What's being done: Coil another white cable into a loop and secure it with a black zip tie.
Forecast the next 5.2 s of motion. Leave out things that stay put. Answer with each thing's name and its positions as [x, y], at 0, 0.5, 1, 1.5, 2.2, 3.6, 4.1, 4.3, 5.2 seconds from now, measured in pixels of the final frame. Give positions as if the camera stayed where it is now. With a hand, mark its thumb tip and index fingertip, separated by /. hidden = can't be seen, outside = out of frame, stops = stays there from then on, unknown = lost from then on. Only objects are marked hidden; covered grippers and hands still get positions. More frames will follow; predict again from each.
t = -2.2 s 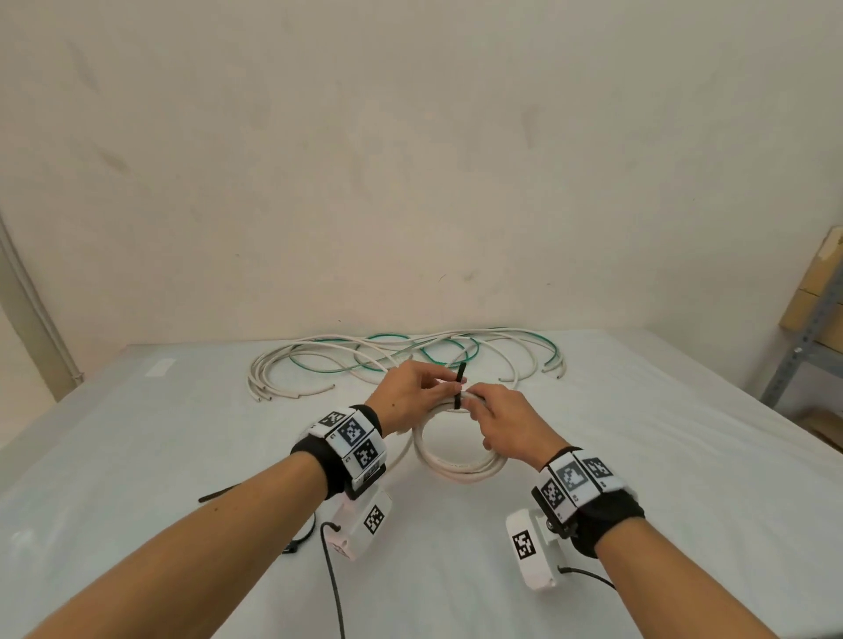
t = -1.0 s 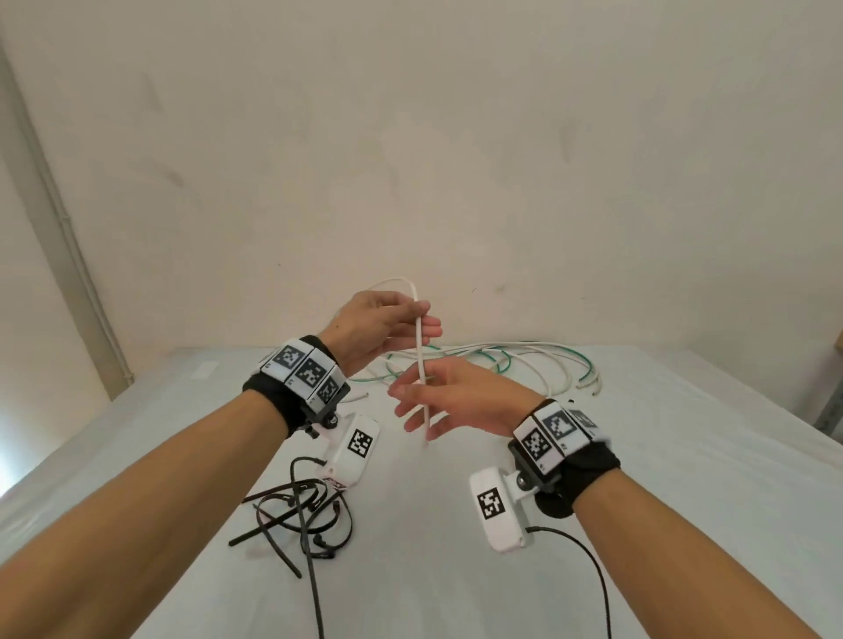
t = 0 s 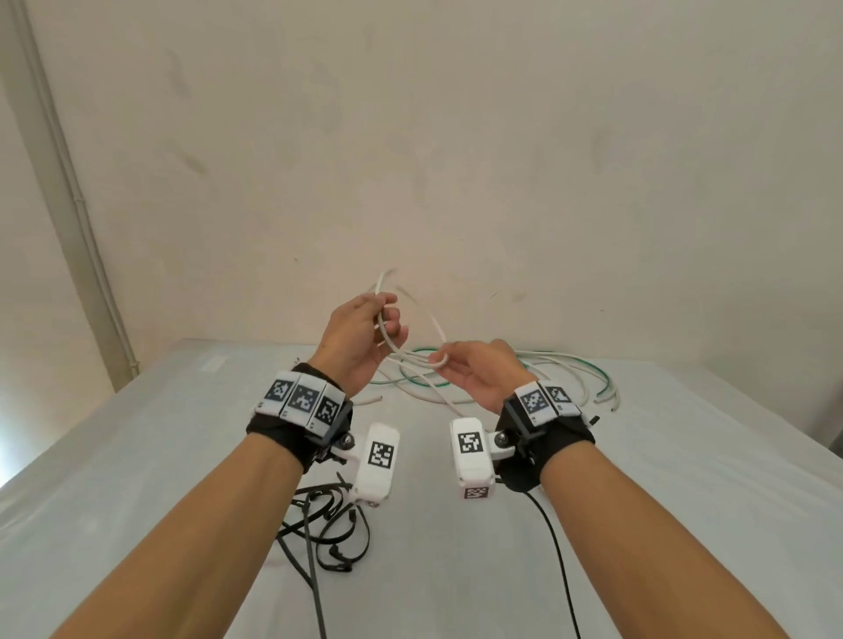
short white cable: [408, 332] [386, 342] [412, 361] [416, 349] [425, 337] [419, 323] [425, 329] [428, 333] [433, 340]
left hand: [384, 301]/[396, 301] [370, 306]/[384, 304] [399, 329]/[415, 339] [393, 319]/[406, 341] [398, 308]/[402, 330] [386, 309]/[403, 300] [396, 304]/[423, 313] [403, 315]/[409, 329] [402, 349]/[412, 346]
right hand: [442, 352]/[443, 353] [431, 356]/[428, 374] [420, 337]/[426, 327] [428, 326]/[426, 323] [445, 301]/[443, 322] [451, 317]/[431, 321] [449, 301]/[441, 320] [448, 302]/[449, 322] [460, 320]/[461, 338]

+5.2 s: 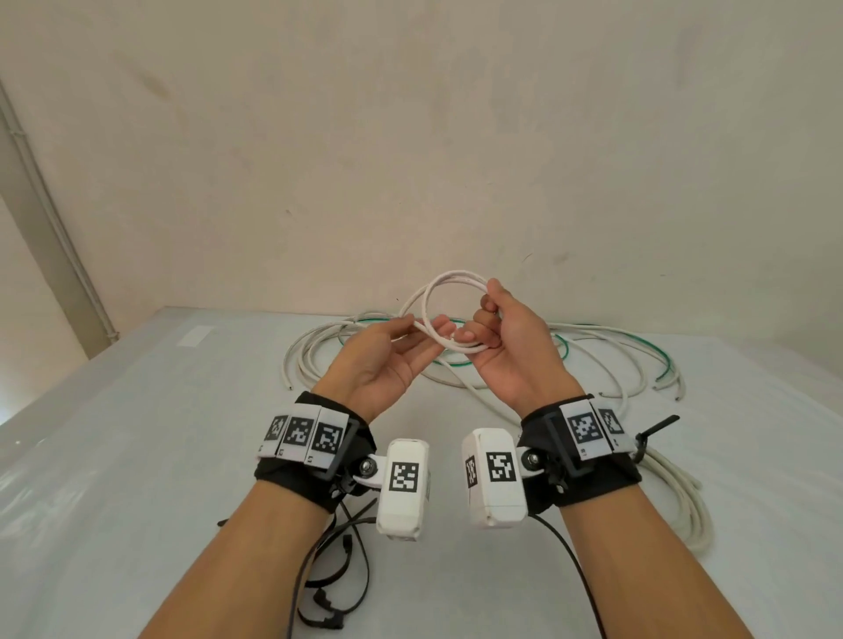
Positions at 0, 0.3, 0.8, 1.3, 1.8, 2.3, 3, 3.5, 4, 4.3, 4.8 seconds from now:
short white cable: [456, 311] [447, 326] [444, 348] [445, 348] [438, 333] [443, 308] [485, 280] [440, 335] [441, 345] [444, 349] [428, 348]
left hand: [415, 322]/[427, 319] [402, 308]/[415, 314] [415, 317]/[445, 332] [436, 313]/[445, 347] [444, 271]/[416, 330] [436, 273]/[425, 301] [426, 296]/[457, 374] [406, 319]/[417, 321] [414, 318]/[439, 326] [431, 308]/[447, 333] [408, 301]/[424, 329]
right hand: [491, 285]/[494, 308] [472, 286]/[483, 311] [447, 304]/[455, 338] [454, 334]/[461, 291] [449, 305]/[449, 327] [457, 271]/[447, 293] [538, 244]/[529, 284] [463, 290]/[480, 324] [452, 297]/[461, 332] [448, 298]/[458, 339] [443, 336]/[460, 296]

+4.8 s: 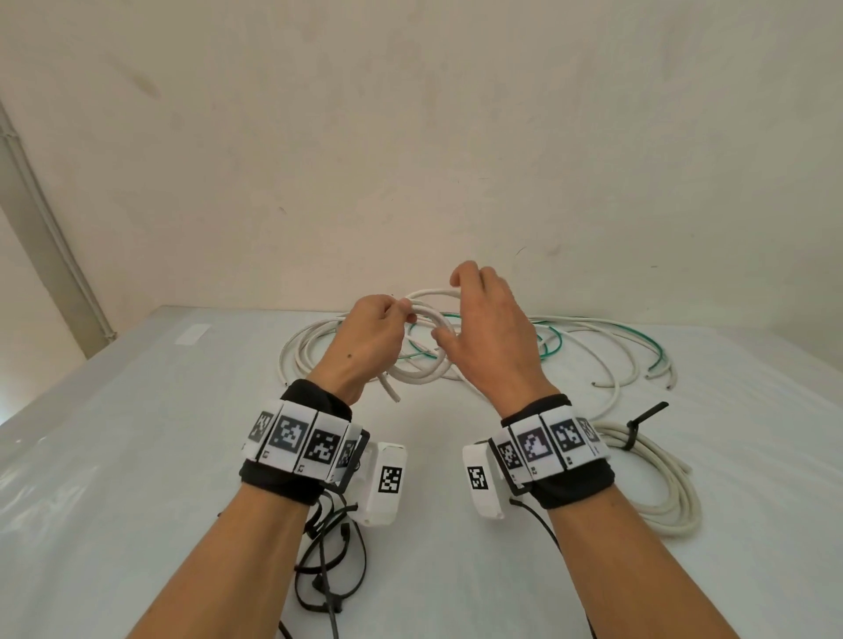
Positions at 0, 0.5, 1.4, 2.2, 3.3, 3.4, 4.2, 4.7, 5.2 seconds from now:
short white cable: [421, 341] [429, 337] [433, 331] [432, 364] [449, 370] [446, 372] [429, 366] [439, 362] [434, 361]
black zip tie: hidden hidden hidden [336, 514] [414, 346] [420, 345] [440, 281] [458, 275] [442, 300]
left hand: [401, 295]/[418, 322] [422, 287]/[404, 300] [407, 275]/[425, 299] [338, 493]/[357, 484] [379, 333]/[384, 339] [393, 323]/[396, 331] [447, 310]/[445, 287] [457, 310]/[453, 290] [432, 286]/[424, 280]
right hand: [436, 329]/[452, 290] [431, 315]/[414, 320] [446, 270]/[456, 308] [421, 304]/[451, 337] [435, 308]/[467, 341] [430, 312]/[464, 343] [433, 301]/[440, 340] [451, 286]/[453, 326] [451, 308]/[431, 314]

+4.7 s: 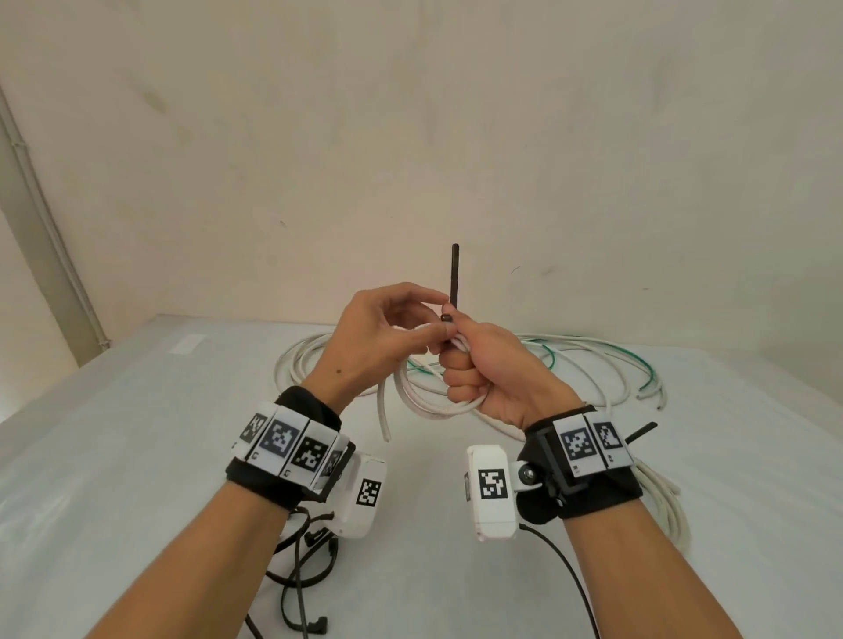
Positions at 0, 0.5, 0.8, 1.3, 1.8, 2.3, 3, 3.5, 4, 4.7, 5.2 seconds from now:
black zip tie: [453, 292] [436, 317] [427, 325] [426, 333] [432, 337] [422, 336] [424, 348] [420, 360] [429, 342] [426, 346] [428, 335]
left hand: [451, 327]/[448, 307] [427, 303]/[419, 297] [412, 305]/[402, 299] [413, 312]/[403, 299] [416, 318]/[410, 303] [418, 321]/[413, 306] [424, 332]/[419, 321] [422, 342]/[421, 327] [428, 317]/[420, 317] [422, 305]/[407, 314] [434, 302]/[421, 308]
right hand: [446, 303]/[447, 343] [445, 324]/[426, 330] [447, 305]/[426, 334] [448, 331]/[441, 335] [449, 316]/[448, 333] [445, 320]/[448, 339] [442, 324]/[449, 349] [433, 324]/[437, 355] [441, 313]/[426, 347] [424, 325]/[411, 325] [425, 327]/[420, 345]

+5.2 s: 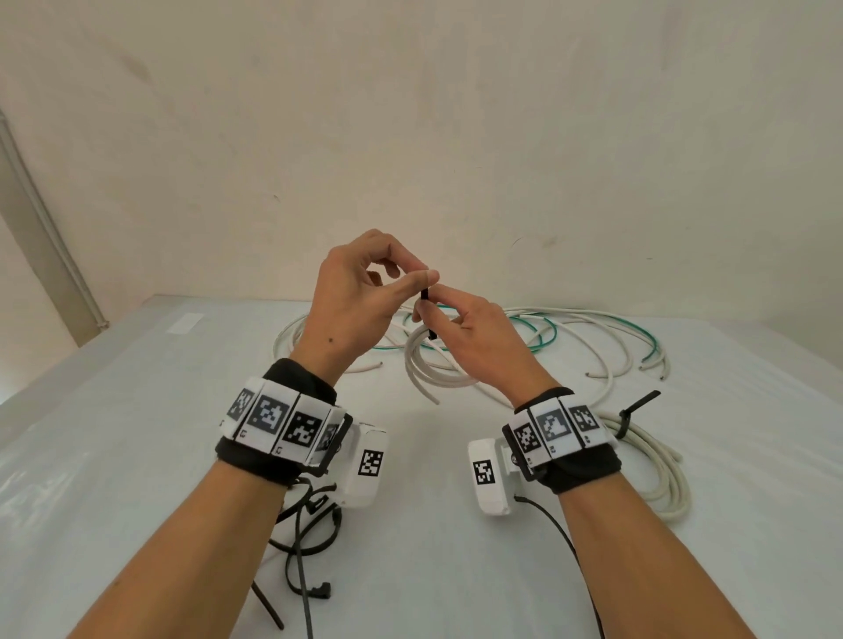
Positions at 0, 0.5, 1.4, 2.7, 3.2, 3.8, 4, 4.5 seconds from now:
short white cable: [439, 356] [438, 345] [441, 350] [427, 344] [424, 334] [422, 342] [418, 342] [430, 339]
black zip tie: [427, 306] [450, 274] [449, 272] [420, 264] [411, 259] [420, 281] [415, 268] [433, 256]
left hand: [432, 272]/[419, 278] [437, 286]/[452, 288] [444, 294]/[456, 291] [418, 272]/[424, 274] [428, 293]/[423, 272] [422, 275]/[421, 261] [414, 268]/[419, 259] [433, 255]/[434, 268]
right hand: [424, 298]/[419, 317] [448, 277]/[427, 268] [450, 260]/[429, 268] [431, 279]/[421, 286] [448, 268]/[433, 283] [424, 282]/[416, 285] [417, 295]/[413, 292] [430, 287]/[428, 295]

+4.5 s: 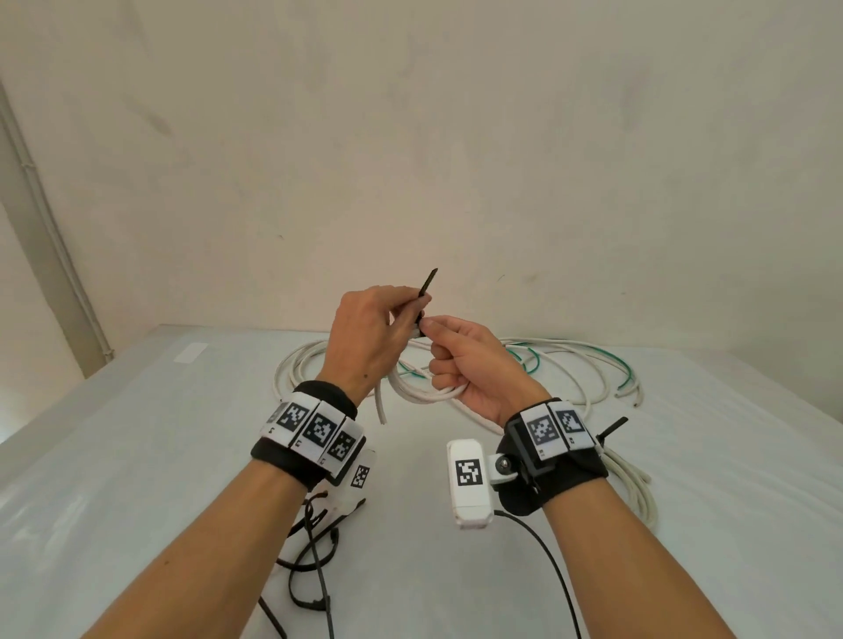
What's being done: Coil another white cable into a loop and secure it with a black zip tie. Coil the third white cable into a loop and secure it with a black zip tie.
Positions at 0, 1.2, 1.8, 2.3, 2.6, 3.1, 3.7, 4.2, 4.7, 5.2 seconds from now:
short white cable: [421, 372] [486, 399] [527, 428] [518, 468] [530, 498] [552, 482] [568, 480] stops
black zip tie: [424, 298] [452, 305] [504, 338] [498, 391] [494, 430] [537, 423] [555, 434] hidden hidden hidden
white cable: hidden hidden hidden hidden hidden [484, 421] [497, 386] [474, 352] [457, 340] [425, 330]
left hand: [425, 297]/[425, 308] [459, 324]/[469, 335] [508, 358]/[502, 369] [484, 419]/[495, 428] [427, 406]/[435, 421] [436, 408]/[457, 410] [460, 370]/[453, 367] [437, 356]/[427, 353] [403, 315]/[402, 302] [410, 295]/[412, 289]
right hand: [422, 324]/[420, 332] [493, 330]/[482, 342] [532, 381]/[522, 406] [524, 428]/[524, 436] [536, 444]/[537, 437] [570, 442]/[557, 437] [562, 401]/[566, 400] [544, 285]/[526, 301] [505, 320]/[483, 328] [457, 316]/[434, 336]

